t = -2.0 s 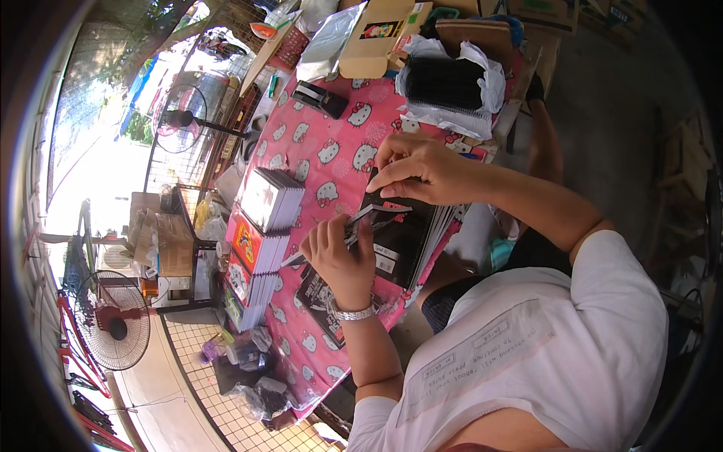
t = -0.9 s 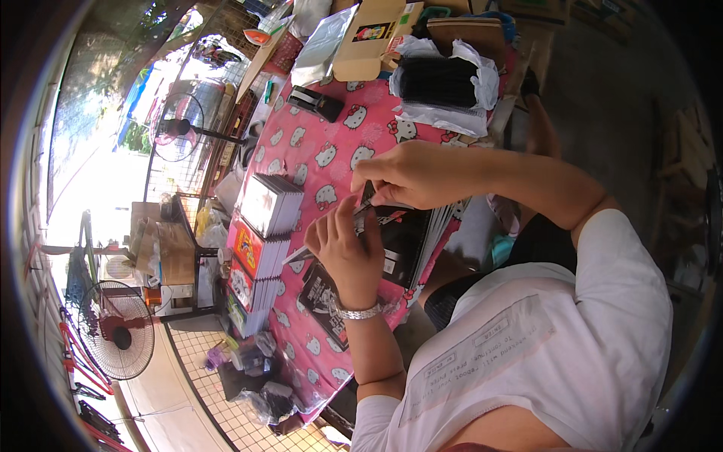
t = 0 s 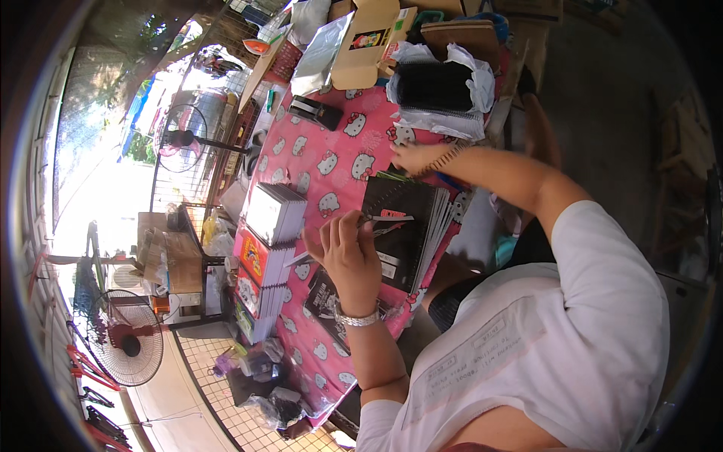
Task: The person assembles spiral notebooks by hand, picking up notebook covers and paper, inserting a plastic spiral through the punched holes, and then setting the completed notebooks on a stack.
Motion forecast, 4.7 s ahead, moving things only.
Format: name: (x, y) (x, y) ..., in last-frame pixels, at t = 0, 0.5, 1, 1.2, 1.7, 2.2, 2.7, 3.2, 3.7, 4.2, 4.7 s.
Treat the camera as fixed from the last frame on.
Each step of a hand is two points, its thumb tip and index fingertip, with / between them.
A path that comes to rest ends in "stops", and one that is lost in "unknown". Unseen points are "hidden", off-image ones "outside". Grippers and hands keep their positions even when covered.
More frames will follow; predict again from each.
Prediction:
black Jiujitsu Fighter notebook: (368, 231) (357, 240) (351, 250) (350, 249) (350, 246) (350, 238) (351, 238) (363, 226) (362, 222) (331, 210) (316, 223)
black plastic spiral coil: (418, 177) (421, 180) (434, 212) (428, 204) (411, 210) (392, 205) (392, 205) (384, 198) (367, 202) (312, 195) (310, 195)
dark green rubber pad: (398, 166) (373, 217) (355, 217) (352, 217) (350, 227) (335, 229) (325, 218) (327, 228) (309, 227) (392, 169) (392, 169)
blue-handled pliers: (436, 171) (436, 171) (436, 171) (436, 171) (436, 171) hidden hidden hidden hidden hidden (360, 224)
left hand: (371, 221)/(356, 210) (383, 236)/(354, 238) (382, 239)/(354, 234) (381, 237)/(349, 231) (386, 229)/(344, 230) (360, 239)/(331, 241) (364, 235)/(330, 236) (342, 241)/(328, 240) (335, 239)/(320, 235) (314, 247)/(311, 247) (319, 245)/(313, 242)
right hand: (401, 167)/(392, 155) (391, 205)/(359, 215) (385, 220)/(354, 227) (381, 220)/(350, 228) (369, 218)/(346, 227) (350, 224)/(328, 227) (346, 216)/(324, 227) (343, 222)/(325, 225) (327, 214)/(312, 225) (422, 180)/(410, 156) (399, 223)/(378, 184)

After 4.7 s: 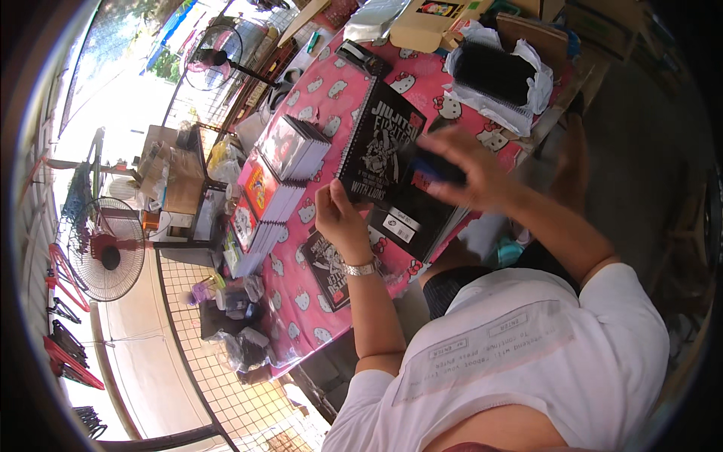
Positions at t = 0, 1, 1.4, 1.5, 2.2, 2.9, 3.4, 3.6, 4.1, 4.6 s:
black Jiujitsu Fighter notebook: (382, 147) (392, 135) (338, 173) (302, 212) (355, 253) stops
black Jiujitsu Fighter notebook: (419, 206) (419, 206) (419, 206) (419, 206) (419, 206) (381, 196) (391, 196) (390, 195) (394, 195) (402, 192)
black plastic spiral coil: (356, 127) (364, 128) (297, 173) (266, 227) (322, 269) hidden hidden hidden hidden hidden
black plastic spiral coil: hidden hidden hidden hidden hidden (472, 127) (444, 170) (438, 180) (429, 178) (475, 193)
blue-handled pliers: (432, 165) (384, 196) (414, 173) (461, 129) (518, 144) stops
left hand: (344, 182)/(339, 178) (343, 190)/(338, 174) (310, 227)/(301, 219) (295, 258)/(288, 253) (383, 229)/(372, 218) (379, 202)/(383, 182) (398, 193)/(390, 184) (398, 194)/(393, 184) (412, 190)/(407, 168) (412, 193)/(408, 176)
right hand: (441, 185)/(433, 138) (391, 220)/(369, 181) (417, 189)/(407, 158) (461, 151)/(459, 123) (498, 84)/(501, 78) (466, 111)/(460, 104) (432, 175)/(420, 170) (427, 182)/(419, 180) (433, 190)/(420, 166) (430, 121)/(424, 117)

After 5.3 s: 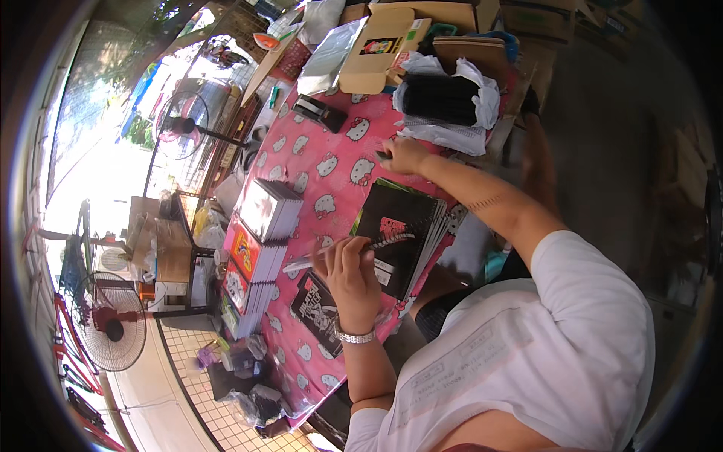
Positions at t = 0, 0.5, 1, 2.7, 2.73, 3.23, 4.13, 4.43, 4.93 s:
black Jiujitsu Fighter notebook: (359, 249) (357, 258) (353, 260) (360, 252) (359, 252) (372, 239) (372, 235) (350, 222) (356, 221)
black plastic spiral coil: (429, 223) (438, 229) (422, 232) (410, 230) (410, 229) (393, 211) (369, 214) (336, 206) (343, 205)
dark green rubber pad: (385, 156) (372, 231) (359, 226) (350, 237) (345, 239) (323, 231) (353, 161) (400, 174) (400, 174)
blue-handled pliers: (442, 185) (442, 185) (442, 185) hidden hidden hidden hidden hidden (394, 220)
left hand: (375, 253)/(361, 241) (381, 249)/(349, 250) (378, 252)/(344, 248) (370, 249)/(335, 246) (369, 249)/(335, 247) (342, 254)/(326, 250) (331, 255)/(318, 252) (318, 261)/(322, 262) (327, 252)/(321, 250)
right hand: (377, 170)/(380, 155) (398, 222)/(352, 230) (387, 226)/(337, 238) (369, 224)/(324, 238) (369, 226)/(324, 239) (343, 209)/(302, 228) (356, 173)/(351, 161) (436, 191)/(427, 170) (402, 232)/(391, 185)

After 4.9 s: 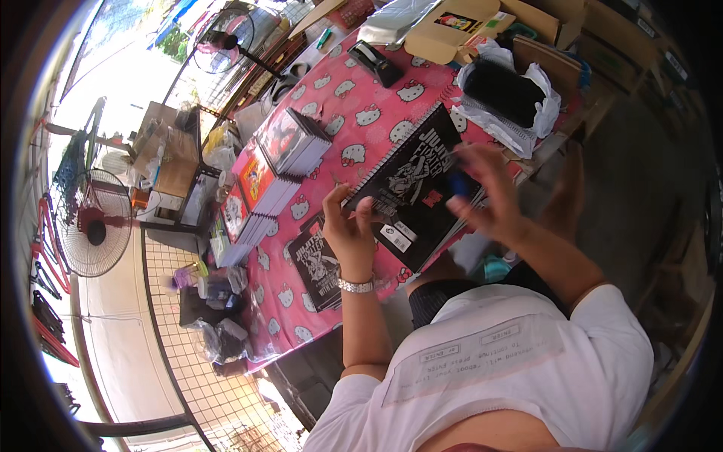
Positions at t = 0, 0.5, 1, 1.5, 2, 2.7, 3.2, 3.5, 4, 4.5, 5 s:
black Jiujitsu Fighter notebook: (410, 172) (415, 165) (304, 245) (348, 259) stops
black Jiujitsu Fighter notebook: (423, 216) (423, 216) (423, 216) (423, 216) (431, 187) (422, 194) (428, 187) (433, 185) (427, 191) (436, 195) (424, 189)
black plastic spiral coil: (391, 153) (395, 154) (295, 244) (309, 274) hidden hidden hidden hidden hidden hidden hidden
black plastic spiral coil: hidden hidden hidden hidden (499, 76) (458, 178) (460, 177) (447, 176) (440, 177) (488, 182) (503, 193)
dark green rubber pad: (458, 143) (458, 143) (458, 143) (458, 143) (458, 143) (458, 143) (458, 143) (452, 145) (444, 146) (439, 147) (441, 166)
blue-handled pliers: (459, 184) (393, 219) (480, 146) (505, 171) stops
left hand: (360, 195)/(354, 191) (361, 206)/(356, 191) (253, 248)/(255, 236) (409, 197)/(401, 181) (411, 220)/(420, 195) (421, 190)/(412, 182) (423, 185)/(412, 178) (429, 180)/(424, 165) (428, 187)/(426, 168) (435, 201)/(423, 181) (428, 192)/(407, 180)
right hand: (454, 200)/(461, 149) (401, 235)/(384, 200) (477, 163)/(477, 137) (507, 103)/(512, 93) (498, 70)/(493, 62) (452, 179)/(438, 175) (456, 178)/(447, 173) (448, 190)/(439, 163) (437, 171)/(424, 145) (439, 157)/(439, 139) (472, 158)/(426, 154)

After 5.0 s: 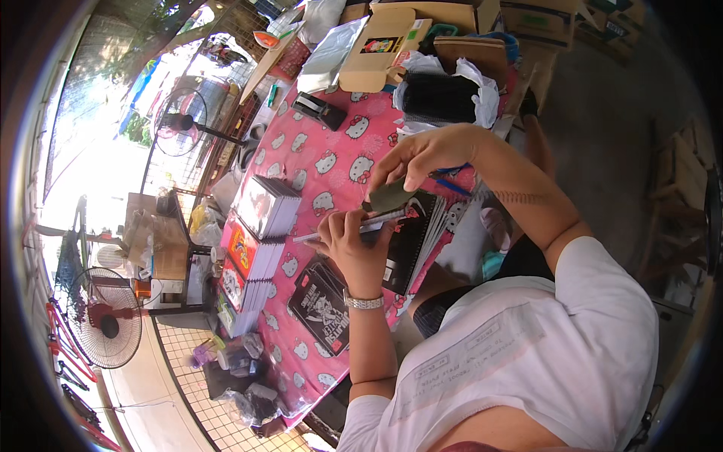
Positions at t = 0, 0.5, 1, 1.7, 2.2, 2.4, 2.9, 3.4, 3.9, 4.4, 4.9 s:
black Jiujitsu Fighter notebook: (361, 228) (364, 230) (367, 236) (367, 241) (364, 243) (363, 245) (365, 244) (380, 233) (371, 257) (374, 259) (382, 255)
black plastic spiral coil: (458, 198) (447, 181) (438, 187) (431, 203) (411, 212) (411, 216) (401, 219) (396, 209) (360, 256) (411, 238) (421, 232)
dark green rubber pad: (390, 195) (388, 179) (387, 202) (372, 216) (348, 219) (344, 225) (337, 233) (361, 206) (356, 211) (351, 216) (345, 223)
left hand: (388, 221)/(364, 218) (387, 223)/(359, 219) (390, 227)/(367, 224) (393, 233)/(361, 231) (366, 247)/(340, 244) (369, 245)/(341, 243) (359, 252)/(332, 249) (341, 257)/(321, 256) (350, 264)/(334, 267) (351, 269)/(335, 269) (356, 267)/(340, 262)
right hand: (407, 181)/(367, 192) (404, 160)/(364, 169) (408, 195)/(378, 205) (394, 212)/(367, 217) (361, 202)/(330, 219) (365, 225)/(335, 234) (354, 220)/(317, 234) (364, 212)/(353, 203) (367, 252)/(364, 236) (363, 260)/(362, 247) (363, 229)/(352, 219)

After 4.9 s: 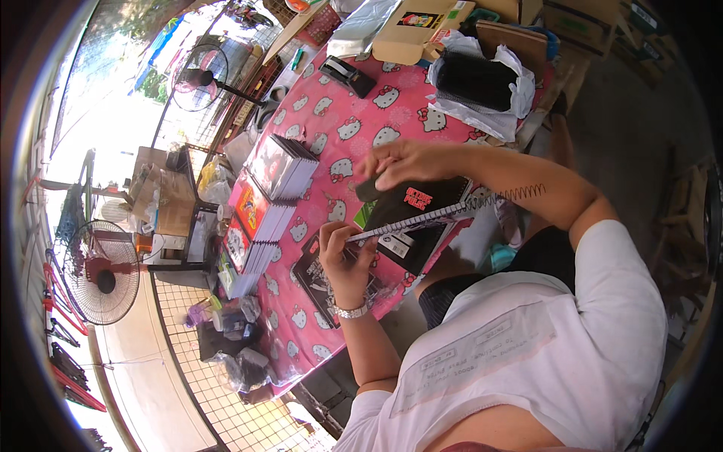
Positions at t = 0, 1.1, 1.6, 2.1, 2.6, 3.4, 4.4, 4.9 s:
black Jiujitsu Fighter notebook: (401, 228) (406, 221) (383, 180) (374, 176) (379, 169) (324, 285) (328, 272) (328, 272)
black Jiujitsu Fighter notebook: (415, 211) (415, 211) (415, 211) (415, 211) (415, 211) (415, 211) (380, 203) (383, 207)
black plastic spiral coil: (446, 210) (424, 208) (358, 169) (349, 160) (353, 165) (305, 302) (314, 292) (314, 292)
black plastic spiral coil: hidden hidden hidden hidden hidden hidden (459, 96) (434, 183)
dark green rubber pad: (371, 189) (350, 206) (450, 147) (440, 142) (440, 142) (440, 142) (440, 142) hidden
blue-handled pliers: hidden hidden hidden (467, 153) (374, 241) (477, 165) (501, 145) (501, 145)
left hand: (373, 237)/(358, 230) (368, 228)/(347, 218) (345, 223)/(342, 228) (332, 215)/(333, 211) (339, 221)/(332, 211) (318, 317)/(312, 317) (383, 208)/(383, 189) (403, 203)/(398, 194)
right hand: (387, 198)/(376, 186) (355, 196)/(343, 207) (446, 166)/(440, 147) (479, 158)/(469, 139) (394, 254)/(367, 215) (485, 176)/(482, 160) (446, 73)/(433, 64) (429, 186)/(410, 179)

